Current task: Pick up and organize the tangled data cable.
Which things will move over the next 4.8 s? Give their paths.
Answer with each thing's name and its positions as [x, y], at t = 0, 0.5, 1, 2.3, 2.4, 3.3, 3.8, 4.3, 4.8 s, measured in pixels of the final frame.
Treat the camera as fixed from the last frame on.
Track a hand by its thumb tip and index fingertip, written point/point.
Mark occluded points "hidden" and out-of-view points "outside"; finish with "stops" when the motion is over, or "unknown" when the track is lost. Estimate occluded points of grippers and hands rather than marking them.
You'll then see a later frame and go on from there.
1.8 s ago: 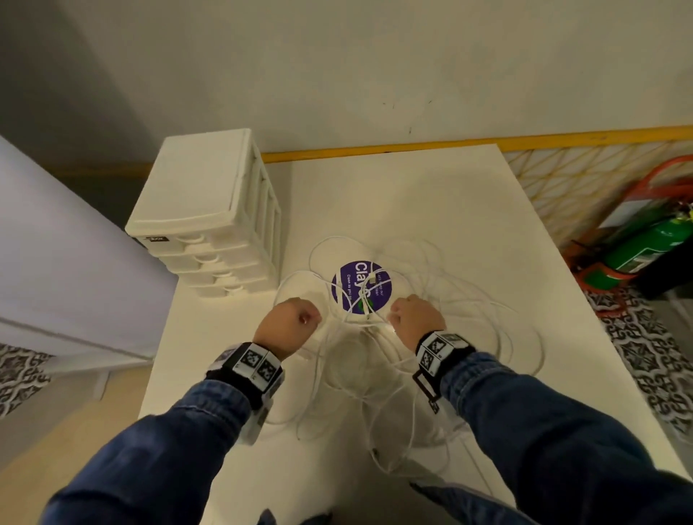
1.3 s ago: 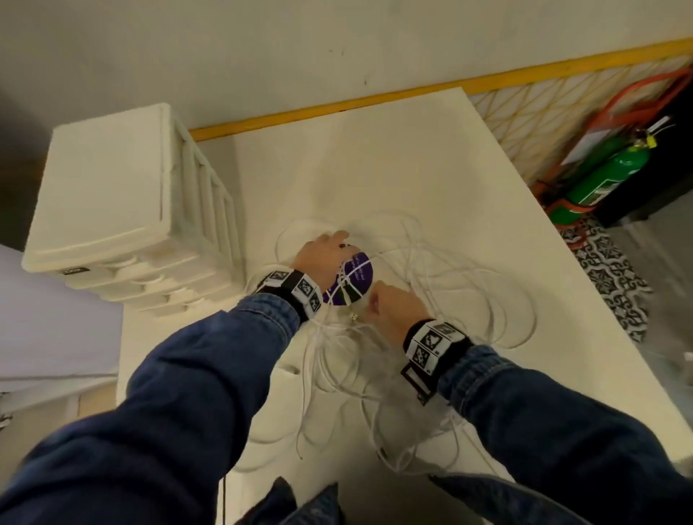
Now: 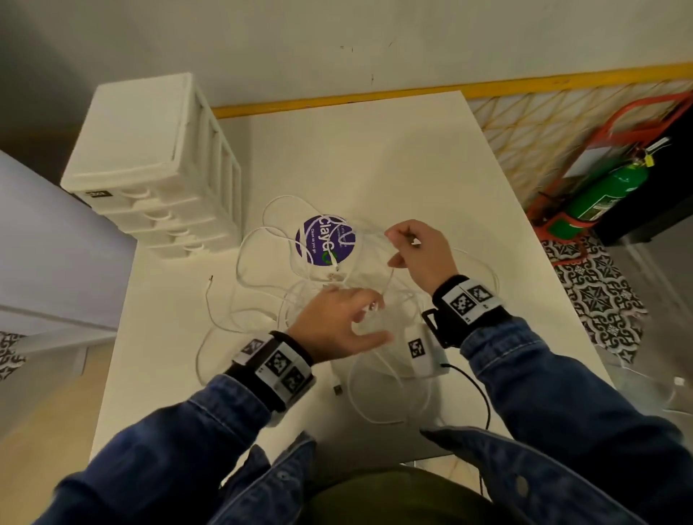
white data cables: [352, 303] [345, 304] [354, 304] [317, 304] [318, 301] [330, 291] [356, 291] [352, 282] [345, 283]
left hand: [392, 334]/[379, 311] [330, 342]/[335, 325] [288, 309]/[281, 275] [314, 369]/[322, 355] [316, 360]/[312, 351] [132, 107]/[153, 107] [323, 162]/[324, 155] [322, 154]/[322, 167] [280, 140]/[284, 154]
right hand: [392, 233]/[388, 237] [440, 213]/[429, 211] [514, 229]/[530, 218] [332, 284]/[340, 272] [333, 284]/[342, 272] [390, 244]/[397, 242] [367, 163]/[358, 143] [354, 168]/[332, 161] [386, 216]/[380, 213]

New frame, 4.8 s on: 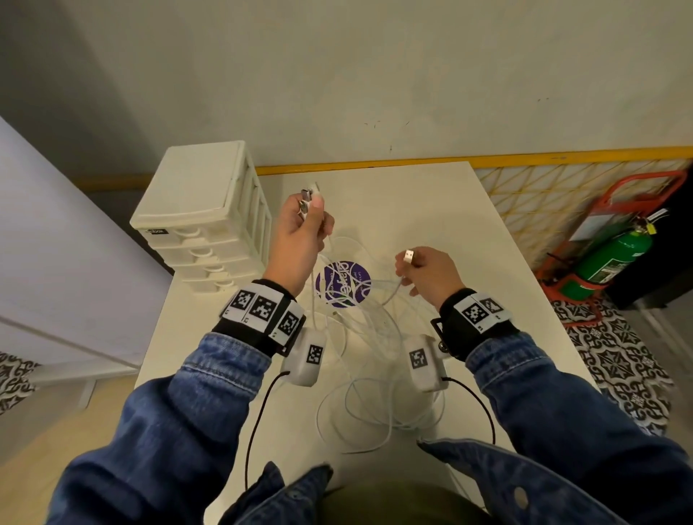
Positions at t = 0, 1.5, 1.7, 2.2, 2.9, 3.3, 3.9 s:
white data cables: [363, 319] [361, 341] [359, 337] [357, 323] [372, 345] [400, 343] [393, 320]
left hand: [318, 195]/[320, 206] [364, 275]/[356, 288] [359, 269]/[352, 273] [356, 226]/[357, 224] [370, 215]/[380, 226] [364, 201]/[381, 223] [351, 213]/[352, 208]
right hand: [401, 263]/[396, 260] [364, 243]/[368, 240] [372, 238]/[365, 226] [348, 247]/[345, 249] [362, 267]/[380, 218] [378, 292]/[377, 294] [389, 258]/[381, 268]

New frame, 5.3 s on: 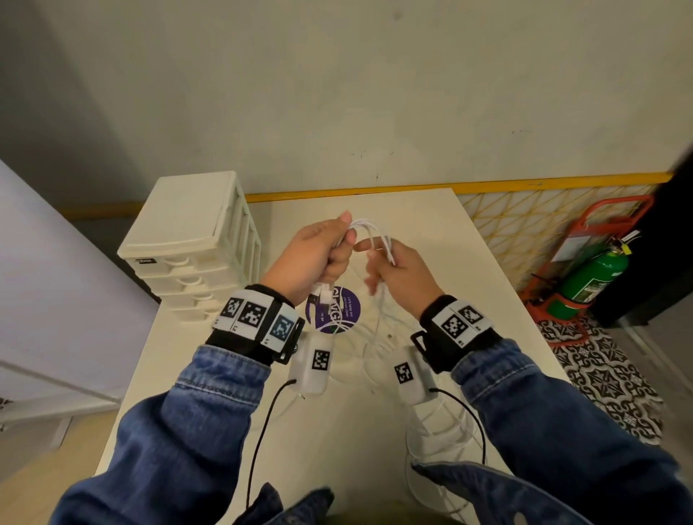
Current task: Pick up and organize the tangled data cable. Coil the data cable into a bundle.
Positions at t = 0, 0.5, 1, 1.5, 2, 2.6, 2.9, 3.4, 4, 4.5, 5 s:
white data cables: [374, 308] [370, 309] [355, 285] [323, 307] [357, 301] [368, 293] [363, 289] [363, 270] [312, 278] [346, 279] [339, 263]
left hand: [345, 214]/[351, 241] [356, 230]/[354, 266] [311, 182]/[345, 184] [298, 215]/[307, 225] [363, 266]/[358, 306] [340, 257]/[332, 279] [351, 250]/[341, 274] [371, 240]/[372, 282] [275, 178]/[297, 188] [362, 283]/[337, 292] [318, 222]/[301, 245]
right hand: [369, 249]/[356, 246] [368, 302]/[368, 312] [373, 286]/[363, 281] [325, 320]/[314, 319] [360, 282]/[367, 281] [395, 305]/[403, 290] [365, 275]/[361, 272] [376, 255]/[378, 271] [345, 339]/[338, 335] [365, 285]/[367, 271] [391, 290]/[385, 279]

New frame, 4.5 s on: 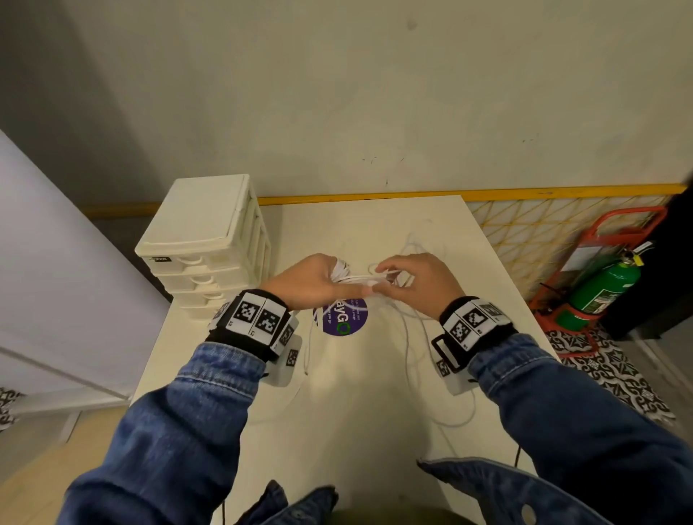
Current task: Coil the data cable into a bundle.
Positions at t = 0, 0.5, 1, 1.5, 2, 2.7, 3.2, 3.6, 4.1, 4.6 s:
white data cables: [355, 281] [349, 265] [323, 272] [346, 292] [353, 279] [355, 279] [334, 265] [300, 242] [353, 287] [369, 273]
left hand: [371, 285]/[347, 294] [329, 225]/[313, 247] [277, 218]/[266, 245] [337, 244]/[330, 270] [347, 234]/[345, 261] [368, 250]/[366, 290] [304, 203]/[327, 217] [308, 204]/[318, 212] [369, 244]/[368, 290] [376, 241]/[369, 281]
right hand: [373, 288]/[376, 275] [399, 294]/[393, 283] [427, 301]/[429, 304] [414, 290]/[380, 277] [370, 277]/[363, 278] [400, 246]/[398, 246] [352, 318]/[348, 305] [337, 309]/[343, 315] [360, 267]/[365, 260] [378, 272]/[380, 255]

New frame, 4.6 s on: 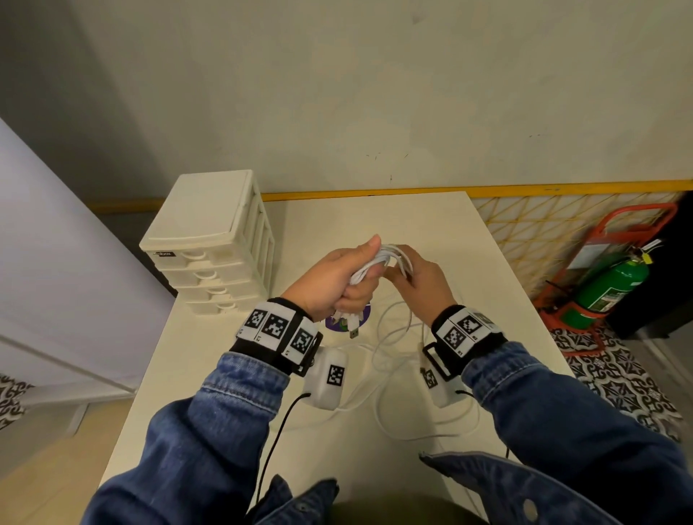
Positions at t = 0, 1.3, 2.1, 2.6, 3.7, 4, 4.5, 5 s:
white data cables: [370, 268] [320, 239] [363, 284] [360, 265] [334, 244] [298, 239] [350, 292] [360, 284]
left hand: [377, 237]/[370, 277] [351, 231]/[339, 253] [392, 298]/[370, 299] [375, 252]/[373, 271] [304, 185]/[337, 213] [268, 200]/[298, 213] [359, 259]/[353, 297] [376, 260]/[375, 293]
right hand: [380, 268]/[382, 251] [329, 300]/[339, 307] [366, 282]/[372, 269] [384, 253]/[374, 260] [363, 301]/[367, 319] [352, 322]/[342, 309] [363, 283]/[338, 250] [389, 281]/[383, 277]

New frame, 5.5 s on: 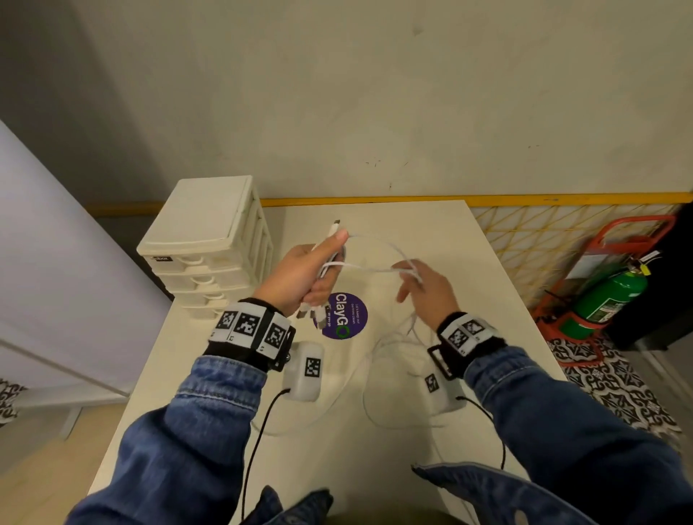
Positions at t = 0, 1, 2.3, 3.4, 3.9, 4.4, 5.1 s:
white data cables: [334, 271] [367, 305] [342, 287] [326, 268] [280, 261] [271, 260] [281, 262]
left hand: [348, 231]/[334, 276] [383, 275]/[373, 309] [371, 290]/[342, 312] [352, 265]/[337, 276] [304, 250]/[293, 269] [294, 243]/[283, 260] [308, 252]/[297, 265]
right hand: [403, 273]/[392, 272] [385, 280]/[376, 281] [373, 283]/[378, 274] [396, 285]/[372, 275] [453, 310]/[437, 312] [476, 333]/[473, 333] [424, 296]/[402, 290]

